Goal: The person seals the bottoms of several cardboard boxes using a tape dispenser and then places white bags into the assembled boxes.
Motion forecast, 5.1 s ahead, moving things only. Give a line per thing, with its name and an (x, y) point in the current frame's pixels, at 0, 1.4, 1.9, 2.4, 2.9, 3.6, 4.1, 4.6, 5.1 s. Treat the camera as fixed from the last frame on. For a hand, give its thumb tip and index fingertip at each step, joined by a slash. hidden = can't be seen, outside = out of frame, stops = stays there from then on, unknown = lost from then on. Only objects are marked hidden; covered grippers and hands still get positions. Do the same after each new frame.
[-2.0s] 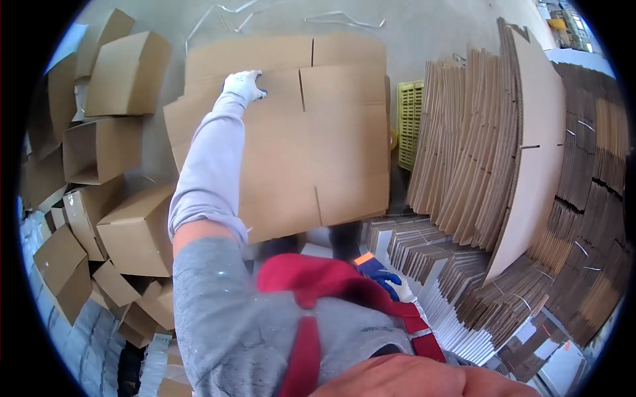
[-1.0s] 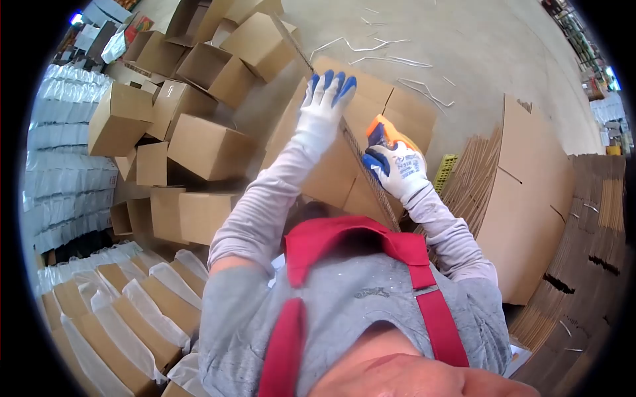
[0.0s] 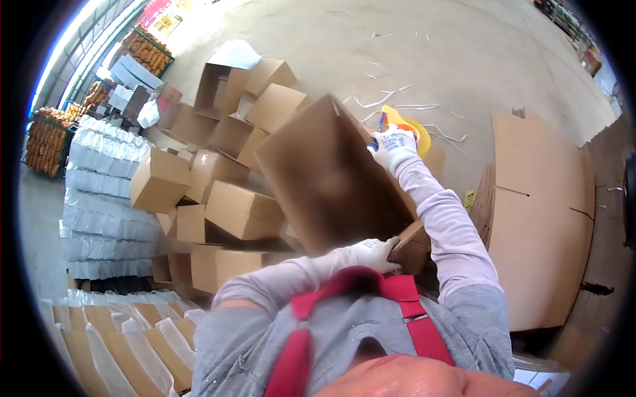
blue and orange tape dispenser: (402, 129) (351, 154) (339, 185) (336, 186) (323, 177) (417, 285) (395, 279) (372, 248) (366, 251)
brown cardboard box: (338, 179) (343, 196) (331, 191) (322, 183) (344, 195) (364, 220) (354, 200) (327, 203) (164, 210)
left hand: (399, 269)/(394, 238) (327, 134)/(314, 126) (308, 128)/(309, 137) (321, 163)/(331, 173) (309, 154)/(308, 155) (325, 139)/(315, 134) (378, 215)/(387, 201) (213, 194)/(211, 196) (302, 184)/(300, 176)
right hand: (371, 147)/(379, 140) (356, 179)/(349, 162) (350, 215)/(344, 200) (351, 216)/(342, 203) (334, 194)/(327, 181) (428, 312)/(427, 299) (393, 264)/(391, 261) (340, 238)/(342, 234) (364, 252)/(362, 249)

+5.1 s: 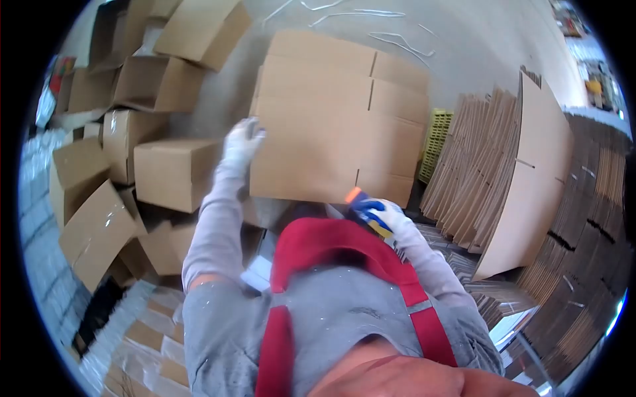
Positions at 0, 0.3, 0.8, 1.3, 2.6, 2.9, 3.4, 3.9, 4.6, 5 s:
blue and orange tape dispenser: (366, 209) (394, 230) (390, 235) (405, 218) (420, 209) (511, 196) (413, 194) (456, 114) (414, 97) (375, 128)
brown cardboard box: (333, 134) (345, 129) (352, 133) (352, 133) (336, 138) (357, 164) (336, 196) (357, 230) (320, 183) (307, 203)
left hand: (261, 131)/(255, 118) (347, 84)/(343, 66) (363, 49)/(350, 44) (349, 77)/(338, 75) (329, 92)/(329, 71) (323, 141)/(329, 117) (359, 214)/(390, 194) (357, 311)/(362, 291) (373, 186)/(363, 160) (314, 195)/(292, 177)
right hand: (364, 212)/(359, 207) (398, 239)/(396, 233) (394, 243)/(391, 240) (412, 228)/(410, 223) (430, 226)/(427, 218) (511, 230)/(513, 214) (393, 236)/(397, 210) (424, 148)/(427, 124) (384, 132)/(386, 108) (344, 172)/(339, 154)

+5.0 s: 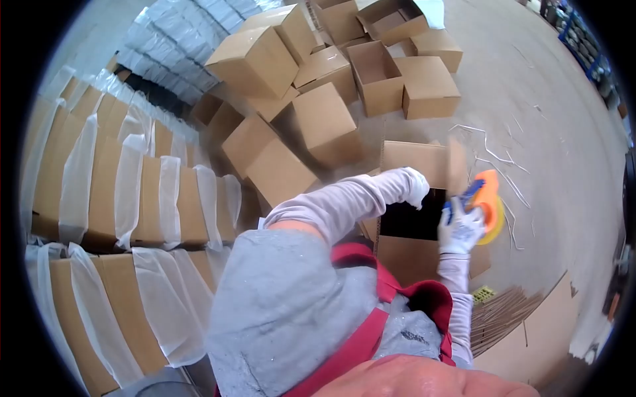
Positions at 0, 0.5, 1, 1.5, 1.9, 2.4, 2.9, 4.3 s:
blue and orange tape dispenser: (485, 201) (470, 197) (441, 214) (439, 209) (440, 201) (416, 323) (406, 307) (387, 315)
brown cardboard box: (412, 208) (419, 214) (423, 210) (427, 203) (420, 211) (414, 237) (417, 216) (217, 119)
brown cardboard box: (475, 250) (475, 250) (475, 250) (475, 250) (475, 250) (475, 250) (475, 250) (430, 227)
left hand: (418, 210)/(414, 193) (446, 158)/(439, 144) (448, 149)/(437, 151) (436, 186)/(434, 190) (422, 152)/(418, 149) (449, 157)/(442, 149) (435, 292)/(454, 286) (451, 208)/(464, 199)
right hand: (451, 209)/(458, 198) (460, 226)/(466, 210) (429, 247)/(432, 233) (433, 244)/(434, 228) (438, 226)/(438, 212) (408, 355)/(412, 343) (420, 301)/(418, 298) (379, 320)/(385, 319)

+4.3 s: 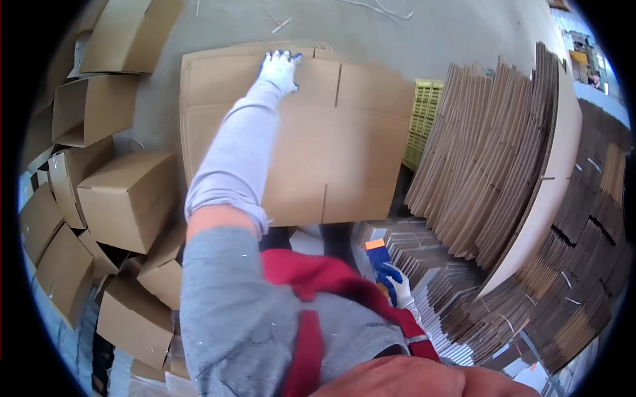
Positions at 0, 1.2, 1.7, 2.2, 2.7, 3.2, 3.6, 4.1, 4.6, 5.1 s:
blue and orange tape dispenser: (380, 261) (552, 197) (475, 134) (489, 155) (474, 144) (290, 168) (323, 206) (289, 309) (302, 308) (272, 312)
brown cardboard box: (303, 139) (396, 367) (293, 314) (320, 316) (290, 306) (265, 281) (295, 253) (267, 231) (247, 283) (256, 221)
left hand: (296, 86)/(297, 56) (310, 380)/(302, 362) (344, 320)/(337, 299) (130, 237)/(79, 218) (121, 257)/(86, 246) (114, 267)/(108, 249) (184, 109)/(149, 80) (124, 117)/(126, 103) (222, 264)/(252, 260) (174, 120)/(169, 119)
right hand: (380, 277)/(382, 265) (486, 256)/(497, 207) (389, 196)/(398, 144) (396, 230)/(405, 181) (372, 231)/(386, 181) (281, 241)/(260, 223) (311, 273)/(289, 265) (334, 333)/(316, 328) (347, 334)/(325, 338) (316, 336)/(292, 325)

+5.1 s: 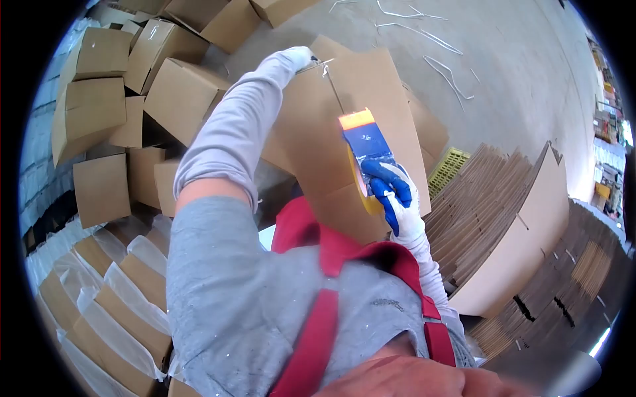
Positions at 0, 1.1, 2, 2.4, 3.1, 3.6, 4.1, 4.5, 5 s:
blue and orange tape dispenser: (367, 152) (358, 246) hidden hidden (489, 341) (427, 379) (427, 384) stops
brown cardboard box: (343, 139) (357, 155) (332, 151) (302, 143) hidden hidden hidden hidden hidden
bunch of flattened brown boxes: (522, 233) (522, 233) (522, 233) (522, 233) (522, 233) (518, 251) (524, 261) (521, 258) (525, 255)
left hand: (313, 64)/(305, 62) (396, 235)/(416, 222) (394, 235)/(410, 214) (186, 156)/(192, 144) (404, 137)/(405, 131) (489, 236)/(487, 218) (477, 271)/(464, 236) (470, 274)/(462, 238) (488, 214)/(483, 202)
right hand: (376, 185)/(369, 168) (370, 235)/(367, 229) (395, 212)/(395, 209) (377, 190)/(368, 185) (467, 364)/(487, 363) (448, 395)/outside (477, 373)/(493, 369) (474, 369)/(487, 367) (537, 326)/(543, 321)

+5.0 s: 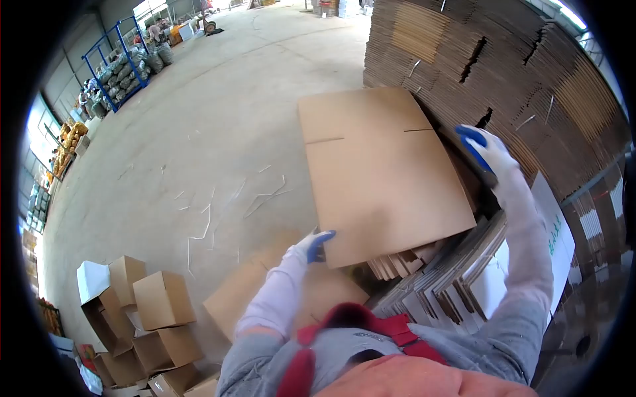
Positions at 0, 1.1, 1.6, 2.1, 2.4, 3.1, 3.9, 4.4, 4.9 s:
bunch of flattened brown boxes: (383, 174) (371, 205) (354, 228) (267, 284) (268, 313) (272, 292) (273, 300) (293, 314) (293, 314)
bunch of flattened brown boxes: hidden hidden hidden (381, 152) (381, 152) (381, 152) (381, 152) (401, 195) (373, 202)
left hand: (331, 233)/(328, 228) (330, 260)/(317, 252) (312, 273)/(299, 257) (281, 366)/(266, 354) (334, 356)/(333, 354) (237, 327)/(217, 321) (231, 342)/(216, 341) (392, 263)/(379, 261) (281, 247)/(278, 248)
right hand: (465, 142)/(462, 127) (449, 168)/(448, 177) (439, 180)/(438, 187) (322, 182)/(324, 186) (263, 235)/(264, 226) (339, 256)/(343, 250) (326, 251)/(328, 248) (448, 166)/(450, 171) (463, 171)/(470, 173)

